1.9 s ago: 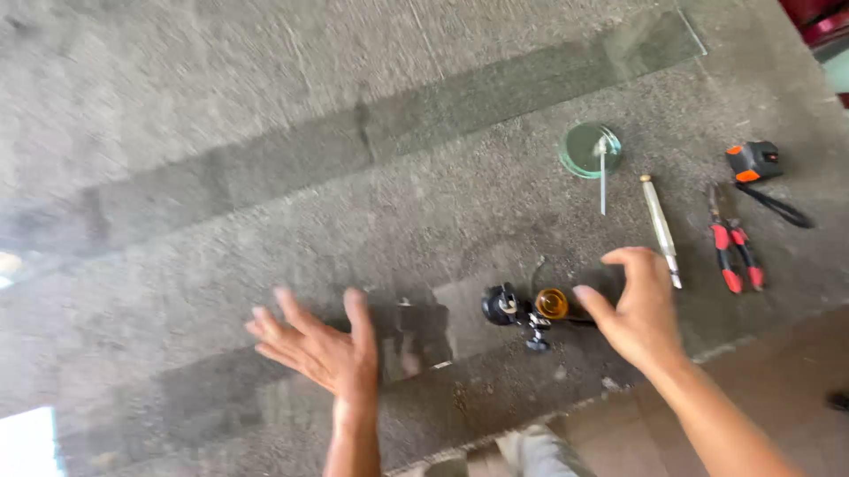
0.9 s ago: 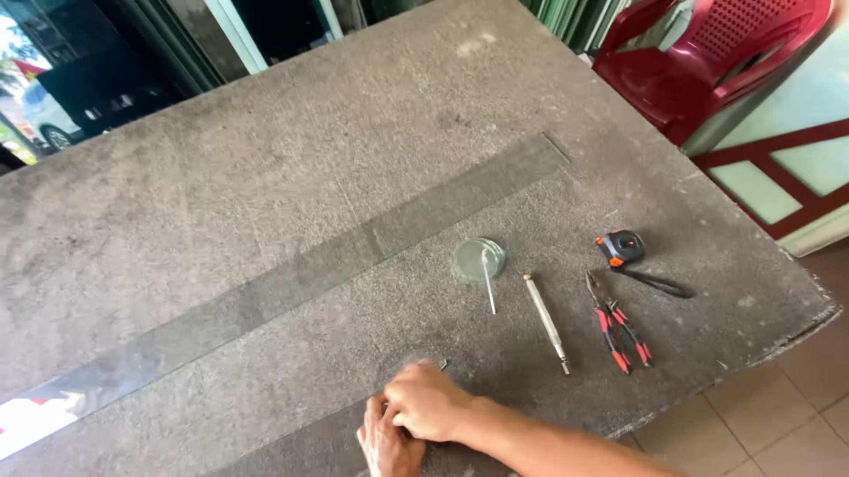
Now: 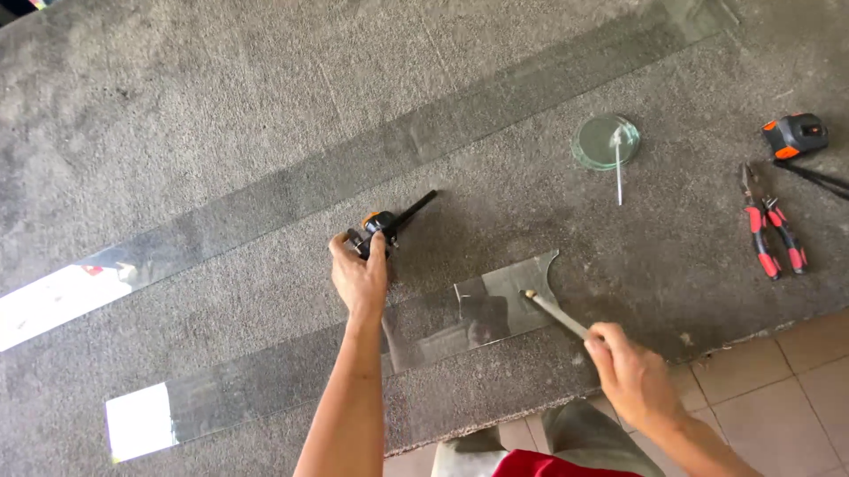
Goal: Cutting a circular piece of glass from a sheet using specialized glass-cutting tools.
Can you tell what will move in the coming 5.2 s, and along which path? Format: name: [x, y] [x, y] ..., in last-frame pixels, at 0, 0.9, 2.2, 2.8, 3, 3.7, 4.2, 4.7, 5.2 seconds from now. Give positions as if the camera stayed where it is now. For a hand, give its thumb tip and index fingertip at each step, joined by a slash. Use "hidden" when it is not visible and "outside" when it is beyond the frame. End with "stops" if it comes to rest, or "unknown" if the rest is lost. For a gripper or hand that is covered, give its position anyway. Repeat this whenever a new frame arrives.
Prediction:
pen-style glass cutter with brass cap: [573, 326] [629, 314] [566, 346] [581, 376] [639, 337] [637, 320] [569, 341] [593, 337] [634, 377]
shorter glass strip: [332, 355] [332, 355] [332, 355] [332, 355] [332, 355] [344, 358] [368, 342] [359, 338] [371, 327]
round-cut glass piece: [511, 294] [511, 294] [511, 294] [511, 294] [511, 294] [550, 290] [566, 286] [585, 284] [599, 327]
left hand: [376, 236]/[347, 236] [381, 291]/[333, 276] [382, 289]/[335, 277] [378, 290]/[333, 278] [379, 299]/[332, 283] [466, 328]/[489, 328] [472, 324]/[497, 324] [481, 320]/[506, 321] [557, 334]/[560, 332]
right hand: [593, 341]/[597, 331] [613, 333]/[612, 340] [539, 326]/[548, 328] [559, 362]/[570, 365] [619, 326]/[607, 317] [606, 315]/[596, 319] [539, 322]/[550, 349] [566, 320]/[578, 346] [594, 376]/[612, 397]

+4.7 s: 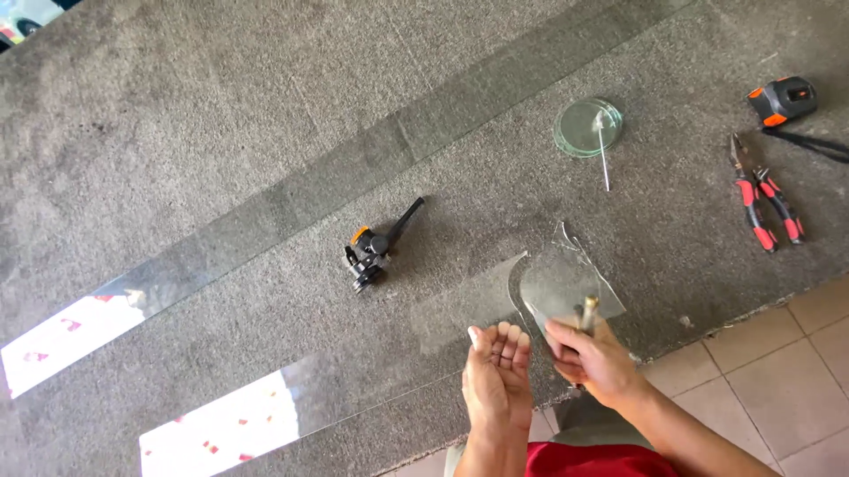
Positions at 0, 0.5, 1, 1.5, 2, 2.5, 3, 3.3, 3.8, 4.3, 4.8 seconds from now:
pen-style glass cutter with brass cap: [584, 342] [635, 377] [639, 240] stops
red and black pliers: [760, 193] [760, 193] [760, 193] [767, 255] [631, 448] [624, 440] [627, 437] [636, 438] [641, 425] stops
round-cut glass piece: [568, 291] [582, 336] [561, 337] [580, 334] [573, 334] [584, 336] [587, 339] [594, 333] [593, 337] [589, 338] [525, 316]
left hand: [469, 332]/[495, 329] [547, 342]/[550, 339] [549, 342]/[545, 338] [557, 339]/[555, 337] [563, 344]/[531, 312] [573, 343]/[530, 302] [576, 346]/[534, 304] [576, 340]/[554, 305] [572, 344]/[552, 300] [570, 342]/[550, 304] [516, 335]/[488, 298]
right hand: [555, 325]/[570, 351] [590, 379]/[610, 398] [672, 215]/[699, 179] [749, 278]/[753, 275] [626, 476]/[624, 454] [619, 459]/[618, 456] [621, 450]/[626, 451] [639, 465]/[633, 455] [642, 442]/[648, 446] [636, 439]/[644, 447] [717, 453]/[716, 444]

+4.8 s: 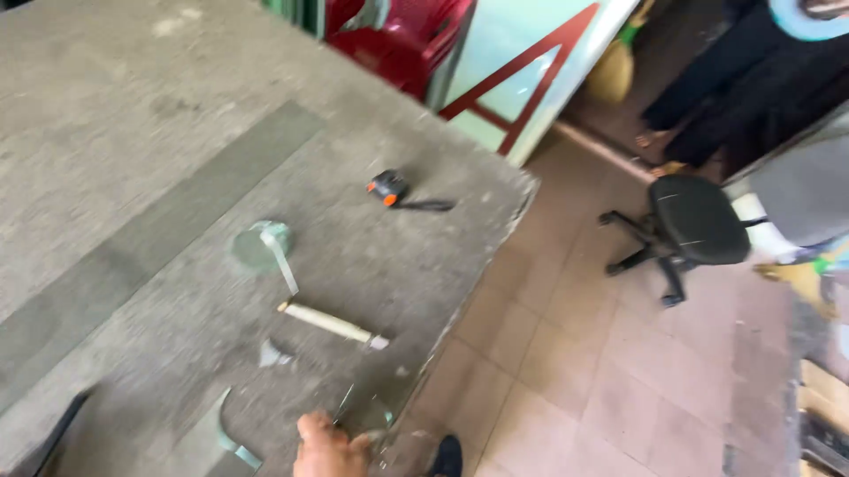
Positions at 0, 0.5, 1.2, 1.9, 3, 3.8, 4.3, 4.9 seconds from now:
red and black pliers: [489, 450] [489, 445] [470, 455] [471, 459] [495, 466] outside [469, 470] [425, 256]
round-cut glass piece: [362, 417] [394, 365] [396, 408] [398, 408] [393, 414] [371, 439] [380, 436] [395, 421]
left hand: [366, 441]/[322, 422] [383, 386]/[377, 362] [394, 416]/[358, 377] [396, 415]/[358, 378] [379, 417]/[379, 413] [378, 428]/[336, 382] [378, 427]/[339, 386] [391, 415]/[364, 408]
right hand: [563, 425]/[559, 418] [511, 468]/[495, 461] outside/[486, 474] [477, 473]/[484, 472] outside outside outside [438, 276]/[444, 268]

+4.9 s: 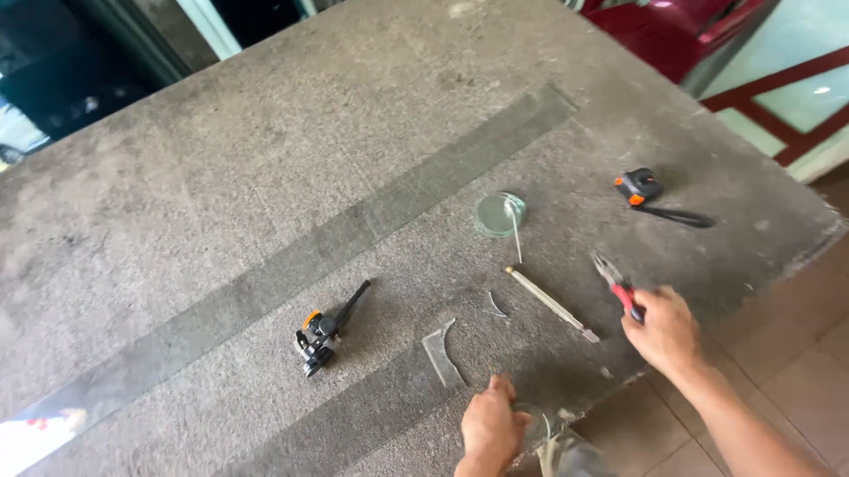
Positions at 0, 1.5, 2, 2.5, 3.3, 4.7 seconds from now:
black circle glass cutter with orange knob: [321, 335] [321, 335] [328, 333] [403, 375] [457, 392] [480, 442]
red and black pliers: [621, 290] [611, 267] stops
round-cut glass piece: [527, 427] [509, 217] stops
small triangular glass shard: [495, 306] [499, 301] [594, 411] hidden hidden hidden
left hand: [524, 419]/[501, 398] [345, 443]/[327, 449] [330, 345]/[319, 356] [401, 402]/[386, 388] [439, 409]/[412, 363] [432, 415]/[418, 393]
right hand: [626, 316]/[636, 311] [498, 315]/[506, 307] [609, 423]/[613, 416] [566, 433]/[569, 404] [488, 377]/[492, 359] [533, 355]/[530, 354]

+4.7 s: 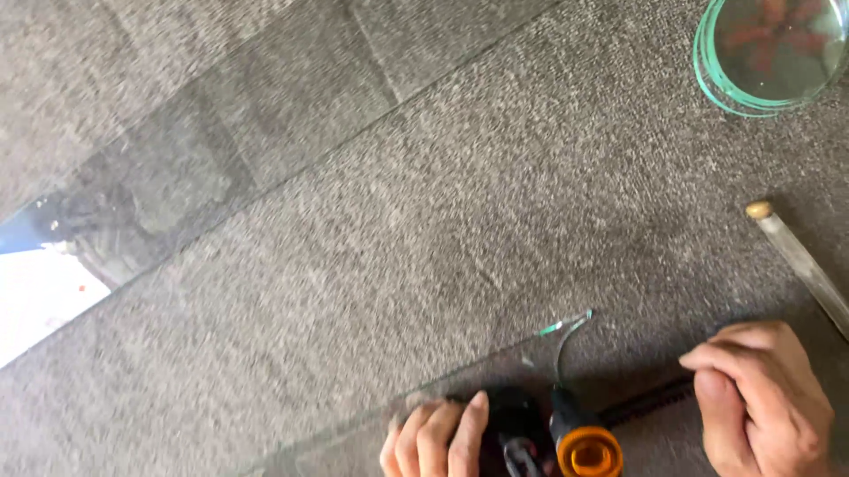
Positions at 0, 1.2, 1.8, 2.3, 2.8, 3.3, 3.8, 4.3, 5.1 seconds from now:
black circle glass cutter with orange knob: [564, 440] [554, 413] [530, 424] [529, 403] [582, 386] stops
thin white oil swab: outside outside outside outside outside outside [554, 380] [538, 362] [496, 400]
left hand: [496, 418]/[477, 393] [508, 464]/[488, 408] [512, 461]/[487, 406] [518, 455]/[479, 402] [386, 475]/[305, 451] [322, 361]/[235, 348] [320, 366]/[242, 352] [323, 371]/[243, 356] [329, 368]/[252, 347]
right hand: [707, 360]/[698, 354] [684, 442]/[692, 438] outside [490, 446]/[520, 433] [717, 375]/[729, 377] outside [625, 325]/[613, 314] [599, 319]/[582, 310] [518, 439]/[522, 443]

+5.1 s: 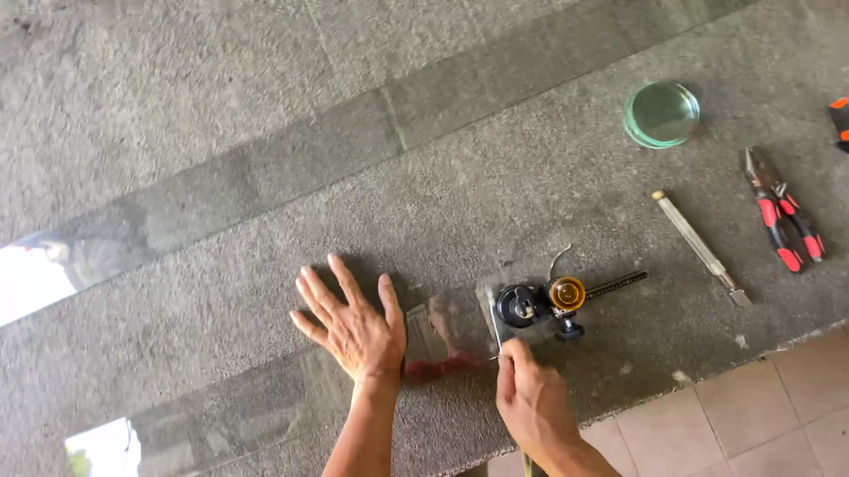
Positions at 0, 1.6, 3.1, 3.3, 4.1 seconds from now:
black circle glass cutter with orange knob: [550, 302] [550, 302] [585, 327] [587, 333] [538, 323]
thin white oil swab: [495, 319] [700, 158] [695, 132] stops
left hand: [384, 278]/[329, 256] [402, 277]/[344, 252] unknown
right hand: [506, 357]/[508, 361] [722, 198]/[721, 198] [657, 317]/[671, 306] [666, 313]/[678, 305] [560, 368]/[565, 356]

